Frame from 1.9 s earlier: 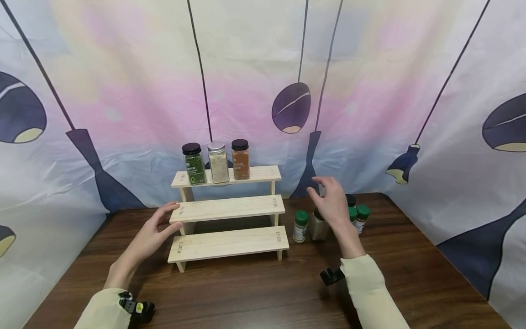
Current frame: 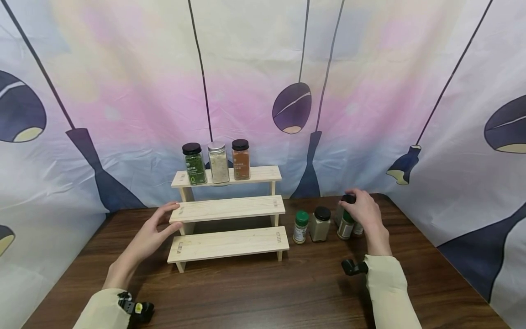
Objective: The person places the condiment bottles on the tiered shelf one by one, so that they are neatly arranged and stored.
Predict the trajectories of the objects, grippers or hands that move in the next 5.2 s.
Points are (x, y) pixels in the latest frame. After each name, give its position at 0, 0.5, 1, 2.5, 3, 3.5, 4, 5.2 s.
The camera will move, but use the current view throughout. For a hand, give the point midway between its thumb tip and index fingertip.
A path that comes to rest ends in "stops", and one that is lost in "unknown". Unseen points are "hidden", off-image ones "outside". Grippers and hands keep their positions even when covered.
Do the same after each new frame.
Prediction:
black-lidded jar of gray-green spice: (344, 208) (345, 208) (344, 205) (328, 186) (309, 171) (289, 160) (276, 158) (267, 160)
right hand: (338, 196) (338, 196) (337, 192) (320, 172) (300, 155) (278, 144) (263, 142) (255, 145)

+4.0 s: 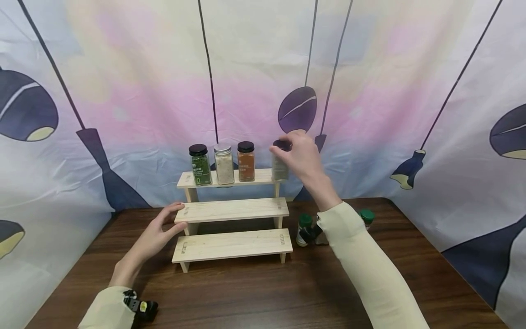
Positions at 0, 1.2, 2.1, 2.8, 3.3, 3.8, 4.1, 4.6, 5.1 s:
right hand: (268, 144) (260, 147) (277, 164) (287, 187) (294, 200) (297, 206) (298, 210) (297, 219) (296, 221)

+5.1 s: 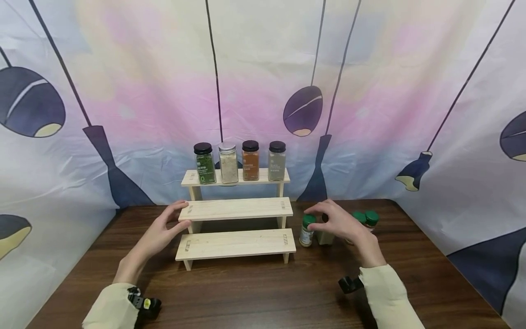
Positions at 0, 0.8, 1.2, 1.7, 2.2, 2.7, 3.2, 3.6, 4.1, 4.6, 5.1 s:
small green-capped bottle with white label: (307, 231) (307, 230) (306, 226) (305, 220) (296, 216) (275, 204) (246, 193) (224, 192) (210, 194) (207, 197) (203, 197)
right hand: (299, 221) (299, 220) (297, 216) (297, 210) (288, 206) (264, 194) (233, 183) (210, 182) (193, 184) (190, 185) (189, 184)

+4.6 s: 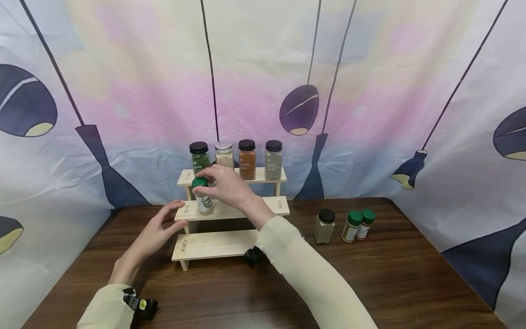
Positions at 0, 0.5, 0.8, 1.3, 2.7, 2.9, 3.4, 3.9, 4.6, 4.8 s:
right hand: (186, 185) (185, 184) (191, 184) (209, 186) (254, 207) (256, 207) (274, 202) (293, 201) (310, 204) (312, 205)

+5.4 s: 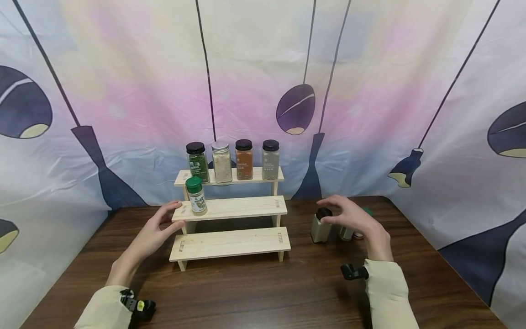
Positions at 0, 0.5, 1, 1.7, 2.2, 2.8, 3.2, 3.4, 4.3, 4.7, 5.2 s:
black-lidded square jar of tan spice: (321, 226) (321, 226) (322, 226) (319, 226) (313, 223) (301, 218) (292, 212) (287, 210) (239, 196) (227, 195) (221, 196)
right hand: (313, 212) (314, 215) (313, 215) (308, 213) (303, 209) (290, 207) (278, 202) (274, 200) (223, 185) (210, 185) (205, 184)

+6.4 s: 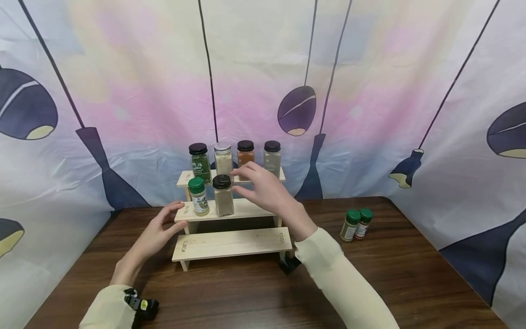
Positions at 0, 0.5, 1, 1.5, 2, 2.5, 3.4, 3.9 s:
right hand: (224, 182) (242, 187) (260, 192) (271, 199) (277, 201) (302, 196) (340, 205) (343, 214)

